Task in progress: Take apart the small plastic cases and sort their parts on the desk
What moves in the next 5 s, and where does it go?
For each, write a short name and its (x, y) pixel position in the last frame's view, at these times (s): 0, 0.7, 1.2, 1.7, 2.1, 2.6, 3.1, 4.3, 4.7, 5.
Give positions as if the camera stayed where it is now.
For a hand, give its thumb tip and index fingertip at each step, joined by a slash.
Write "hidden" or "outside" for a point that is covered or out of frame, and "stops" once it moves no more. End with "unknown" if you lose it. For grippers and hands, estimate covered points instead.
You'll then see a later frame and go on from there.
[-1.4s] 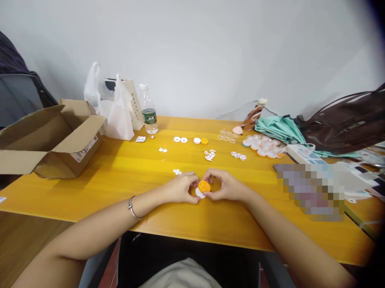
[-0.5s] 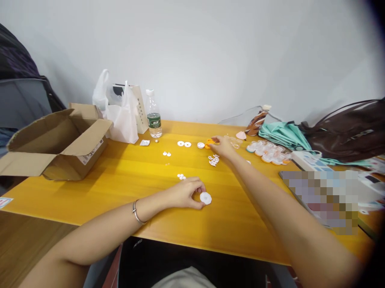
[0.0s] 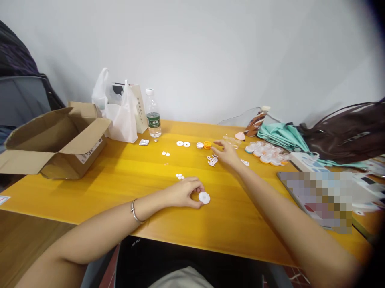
left hand: (202, 205)/(204, 195) (202, 204)/(203, 195) (200, 203)/(204, 194) (203, 201)/(205, 200) (203, 199)/(199, 197) (202, 200)/(198, 198) (195, 185)/(194, 186) (204, 196)/(203, 192) (204, 195)/(201, 193) (205, 195)/(200, 192)
right hand: (212, 147)/(213, 142) (200, 144)/(202, 138) (206, 184)/(207, 176) (207, 208)/(204, 195) (202, 208)/(205, 196) (203, 207)/(206, 195) (204, 206)/(203, 194) (200, 204)/(204, 193) (198, 206)/(204, 193) (198, 206)/(203, 194)

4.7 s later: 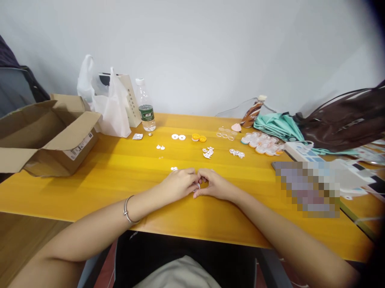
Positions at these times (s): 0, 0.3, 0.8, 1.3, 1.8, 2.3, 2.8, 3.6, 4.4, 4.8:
white disc with centre hole: (198, 186) (197, 185) (195, 185) (193, 185) (196, 178) (191, 165) (178, 135) (182, 137) stops
left hand: (198, 187)/(196, 185) (199, 187)/(195, 184) (197, 185)/(192, 186) (174, 165)/(170, 167) (192, 180)/(194, 175) (187, 169)/(189, 169) (174, 136)/(176, 137) (176, 139)/(177, 141) (182, 141)/(183, 141) (196, 187)/(195, 186)
right hand: (193, 197)/(199, 185) (192, 197)/(198, 186) (192, 194)/(198, 188) (194, 191)/(190, 184) (197, 184)/(193, 177) (197, 185)/(195, 170) (194, 187)/(193, 185) (194, 186)/(195, 187) (195, 189)/(196, 188) (193, 190)/(196, 189)

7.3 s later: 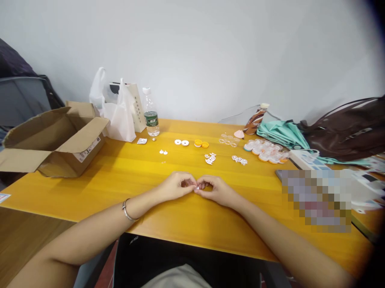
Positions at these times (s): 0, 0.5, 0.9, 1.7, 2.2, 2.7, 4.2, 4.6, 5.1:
small white plastic cap: (179, 187) (179, 187) (179, 187) (179, 187) (179, 187) (179, 187) (179, 187) (179, 182) (180, 176)
small white plastic peg: (197, 188) (156, 151) (157, 152) (159, 153) hidden hidden hidden (158, 153) (158, 153)
round white case base: hidden hidden hidden hidden hidden hidden (235, 155) (201, 183) (201, 182)
clear plastic case cover: hidden hidden hidden hidden hidden hidden (239, 151) (203, 177) (203, 178)
left hand: (196, 188)/(197, 189) (155, 149)/(156, 151) (156, 150)/(155, 153) (157, 149)/(156, 150) (164, 157)/(164, 161) (166, 158)/(165, 162) (175, 163)/(176, 163) (183, 189)/(180, 176) (184, 175)/(180, 172)
right hand: (196, 190)/(195, 189) (197, 184)/(195, 176) (197, 184)/(194, 176) (197, 184)/(194, 177) (197, 184)/(194, 177) (198, 183)/(195, 177) (237, 153)/(241, 145) (202, 181)/(200, 169) (199, 185)/(200, 173)

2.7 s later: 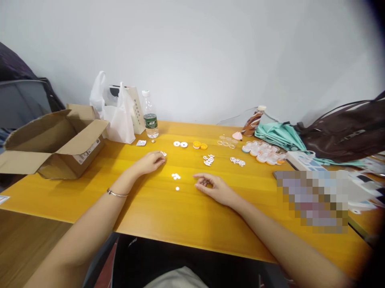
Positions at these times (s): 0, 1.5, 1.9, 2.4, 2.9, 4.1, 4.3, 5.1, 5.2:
small white plastic cap: (177, 189) (177, 189) (178, 184) (179, 177) hidden hidden hidden hidden hidden
round white case base: hidden (233, 156) (199, 184) (199, 183) (194, 183) (194, 186) stops
clear plastic case cover: hidden (237, 153) (200, 179) (201, 179) (195, 179) (194, 183) stops
left hand: (165, 160)/(164, 163) (173, 164)/(175, 164) (182, 190)/(179, 177) (183, 177)/(179, 173) (198, 189)/(190, 185) (195, 193)/(190, 190) stops
right hand: (196, 185)/(193, 178) (234, 155)/(239, 146) (200, 183)/(198, 170) (198, 186)/(198, 174) (195, 185)/(199, 175) (192, 189)/(193, 186) (195, 192)/(191, 186) (193, 188)/(194, 173) (193, 188)/(194, 173)

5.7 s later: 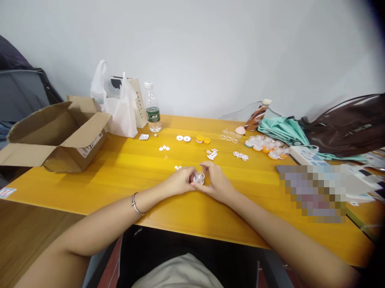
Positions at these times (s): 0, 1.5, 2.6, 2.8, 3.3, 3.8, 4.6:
clear plastic case cover: (200, 177) (227, 141) stops
white plastic frame insert: hidden (199, 178) (199, 177) (200, 176) (201, 171) (209, 155) (207, 164)
white perforated plastic insert: hidden (197, 180) (198, 178) (198, 178) (200, 172) (209, 157) (204, 163)
left hand: (199, 187)/(195, 181) (203, 190)/(198, 180) (201, 187)/(196, 182) (202, 188)/(196, 183) (200, 188)/(199, 182) (199, 190)/(199, 183) (206, 169)/(208, 163)
right hand: (196, 181)/(198, 168) (228, 142)/(230, 137) (200, 180)/(199, 178) (200, 179)/(199, 177) (199, 175)/(199, 173) (207, 158)/(210, 156) (210, 168)/(216, 162)

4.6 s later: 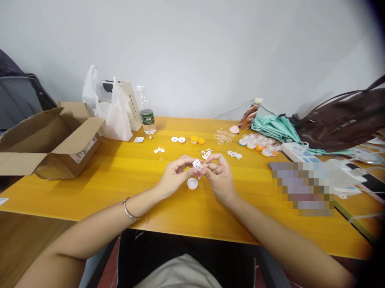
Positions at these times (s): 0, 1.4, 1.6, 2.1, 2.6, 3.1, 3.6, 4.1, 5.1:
white plastic frame insert: (198, 165) (195, 170) (196, 170) (197, 167) (217, 150) (209, 151) (210, 158) stops
left hand: (198, 170)/(200, 164) (191, 172)/(195, 171) (191, 172)/(196, 170) (191, 171)/(192, 171) (188, 167)/(190, 168) (189, 168)/(195, 167) (188, 170)/(195, 166) (191, 167)/(191, 165) (193, 169)/(191, 168)
right hand: (201, 168)/(208, 162) (195, 170)/(193, 170) (195, 170)/(194, 170) (196, 167)/(197, 167) (217, 148)/(217, 149) (209, 152)/(211, 152) (193, 171)/(192, 162) (193, 171)/(191, 163) (195, 165)/(191, 166)

